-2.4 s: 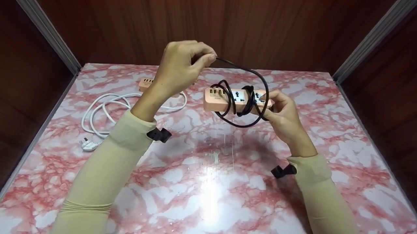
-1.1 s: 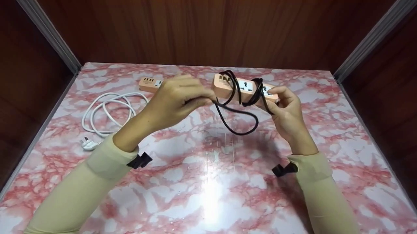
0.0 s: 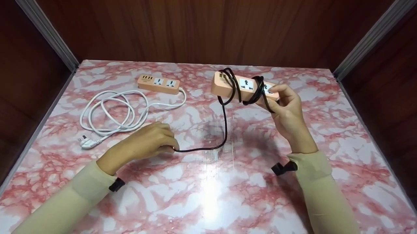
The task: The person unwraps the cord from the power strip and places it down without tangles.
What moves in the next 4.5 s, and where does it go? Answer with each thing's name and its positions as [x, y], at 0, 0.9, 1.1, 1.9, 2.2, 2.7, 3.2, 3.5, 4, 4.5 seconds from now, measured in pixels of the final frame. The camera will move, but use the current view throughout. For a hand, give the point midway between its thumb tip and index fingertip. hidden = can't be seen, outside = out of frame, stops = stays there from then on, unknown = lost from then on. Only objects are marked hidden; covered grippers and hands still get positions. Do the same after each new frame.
left hand: [179, 150] [188, 134] [195, 116] [218, 89] [219, 83] [216, 81] [213, 75] [211, 69] [211, 60] [213, 63]

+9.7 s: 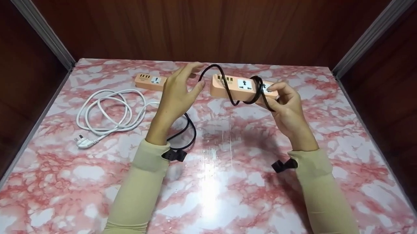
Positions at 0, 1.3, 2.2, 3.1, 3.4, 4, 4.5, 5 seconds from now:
peach power strip with black cord: [244, 88] [237, 101] [240, 96] [242, 92] [243, 91] [245, 89] [247, 87] [250, 86]
left hand: [207, 72] [210, 76] [211, 75] [217, 83] [218, 88] [216, 107] [215, 115] [213, 117]
right hand: [268, 93] [262, 101] [262, 98] [265, 94] [266, 94] [268, 92] [271, 90] [274, 90]

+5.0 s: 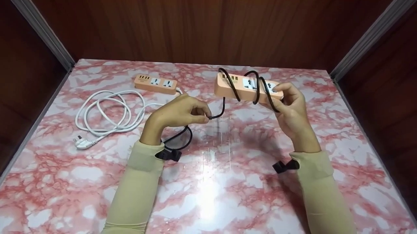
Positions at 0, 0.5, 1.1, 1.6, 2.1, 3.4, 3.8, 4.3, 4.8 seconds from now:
peach power strip with black cord: [249, 88] [248, 89] [247, 93] [245, 95] [245, 93] [253, 85] [256, 83] stops
left hand: [212, 118] [212, 114] [212, 98] [206, 79] [204, 70] [199, 102] [196, 112] [192, 117] [198, 123]
right hand: [273, 92] [273, 93] [272, 96] [270, 96] [269, 96] [276, 90] [278, 88] stops

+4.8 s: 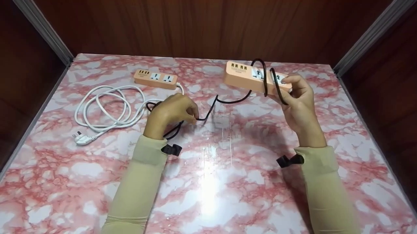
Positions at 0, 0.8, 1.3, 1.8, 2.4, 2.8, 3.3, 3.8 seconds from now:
peach power strip with black cord: [257, 79] [257, 78] [258, 78] [256, 80] [254, 82] [253, 85] [251, 88] [250, 90]
left hand: [199, 119] [207, 107] [222, 98] [233, 102] [234, 110] [232, 104] [225, 92] [220, 81]
right hand: [281, 83] [282, 83] [282, 82] [281, 83] [279, 85] [278, 87] [276, 89] [274, 91]

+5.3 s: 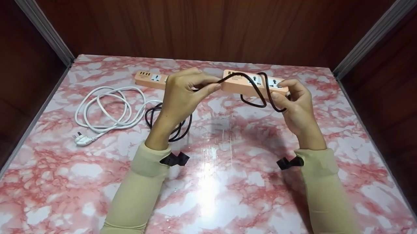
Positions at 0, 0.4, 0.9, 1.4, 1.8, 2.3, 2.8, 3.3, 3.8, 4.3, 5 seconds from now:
peach power strip with black cord: [255, 84] [257, 81] [259, 80] [262, 79] [262, 79] [262, 79] [260, 81] [256, 85] [253, 90] [252, 91] [254, 87]
left hand: [223, 81] [225, 92] [222, 102] [219, 109] [215, 107] [211, 103] [207, 96] [201, 83] [198, 73] [198, 66] [200, 64]
right hand: [278, 88] [280, 87] [282, 86] [284, 84] [285, 85] [285, 84] [283, 86] [279, 89] stops

